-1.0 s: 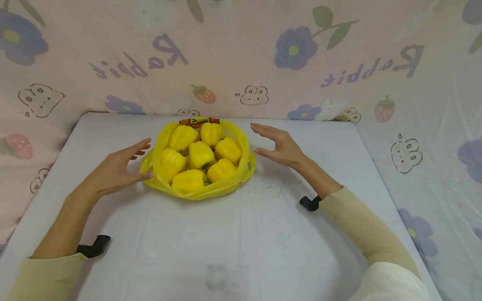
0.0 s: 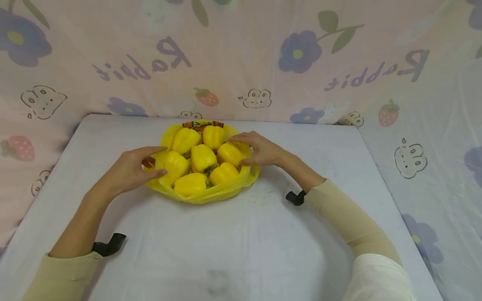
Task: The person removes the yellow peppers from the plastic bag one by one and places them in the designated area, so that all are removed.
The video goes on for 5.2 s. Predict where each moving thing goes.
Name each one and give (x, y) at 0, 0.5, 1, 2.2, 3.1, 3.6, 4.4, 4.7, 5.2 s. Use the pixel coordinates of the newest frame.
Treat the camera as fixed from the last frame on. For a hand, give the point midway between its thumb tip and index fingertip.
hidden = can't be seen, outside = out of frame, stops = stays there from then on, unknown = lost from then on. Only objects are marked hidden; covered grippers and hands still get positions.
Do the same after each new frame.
yellow bell pepper: (230, 155) (230, 154) (231, 154) (244, 137) (263, 132) (272, 126) (280, 126) stops
right hand: (234, 153) (231, 154) (232, 154) (247, 137) (267, 128) (275, 123) (284, 123) stops

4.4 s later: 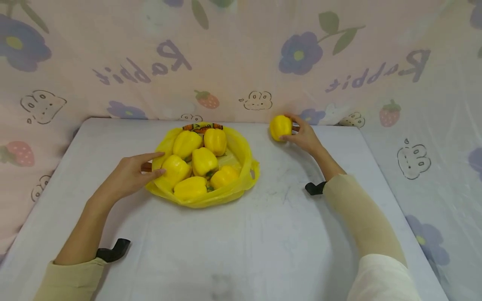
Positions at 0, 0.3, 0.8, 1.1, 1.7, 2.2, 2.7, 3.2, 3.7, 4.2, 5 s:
right hand: (285, 124) (286, 125) (283, 125) (284, 124) (284, 119) (271, 122) (252, 125) (233, 129) (222, 133) (218, 137) (215, 140)

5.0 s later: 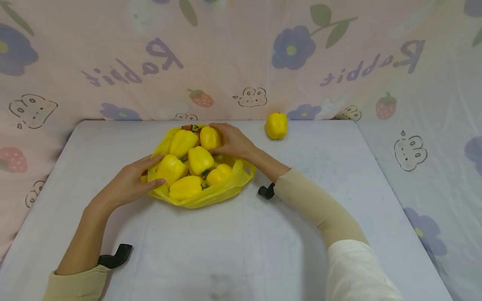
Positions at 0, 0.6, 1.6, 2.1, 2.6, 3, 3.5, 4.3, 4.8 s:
yellow bell pepper: (210, 138) (211, 135) (221, 122) (237, 116) (252, 111) (263, 110) (278, 107) (293, 111) (299, 116)
right hand: (210, 138) (212, 135) (223, 120) (240, 114) (255, 109) (267, 107) (282, 104) (300, 108) (304, 112)

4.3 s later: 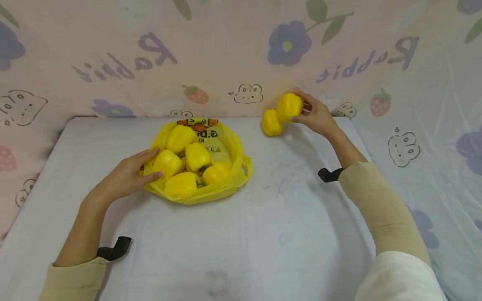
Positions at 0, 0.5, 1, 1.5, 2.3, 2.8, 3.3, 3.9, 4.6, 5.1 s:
yellow bell pepper: (289, 108) (294, 114) (294, 121) stops
right hand: (296, 105) (300, 109) (299, 117) (296, 119) (297, 114) (288, 114) (269, 126) (246, 141) (223, 152) (219, 165)

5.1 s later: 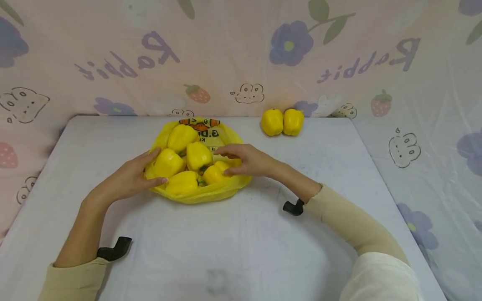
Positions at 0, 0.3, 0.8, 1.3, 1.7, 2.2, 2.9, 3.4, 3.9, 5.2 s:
yellow bell pepper: (217, 173) (218, 175) (219, 177) (219, 176) (223, 170) (230, 159) (252, 137) (274, 119) (296, 110) (317, 120)
right hand: (220, 164) (220, 172) (219, 177) (220, 177) (223, 170) (229, 158) (255, 134) (277, 117) (300, 107) (320, 116)

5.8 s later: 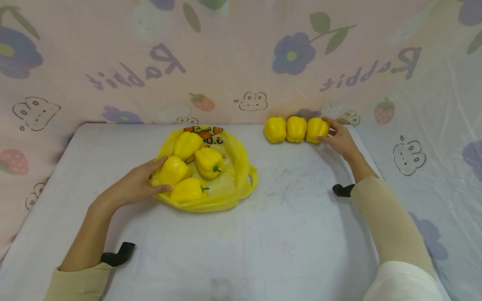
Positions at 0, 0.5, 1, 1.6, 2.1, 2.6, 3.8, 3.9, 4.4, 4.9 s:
right hand: (322, 126) (323, 125) (322, 118) (297, 120) (269, 131) (247, 138) (211, 156) (210, 156) (205, 157) (205, 161)

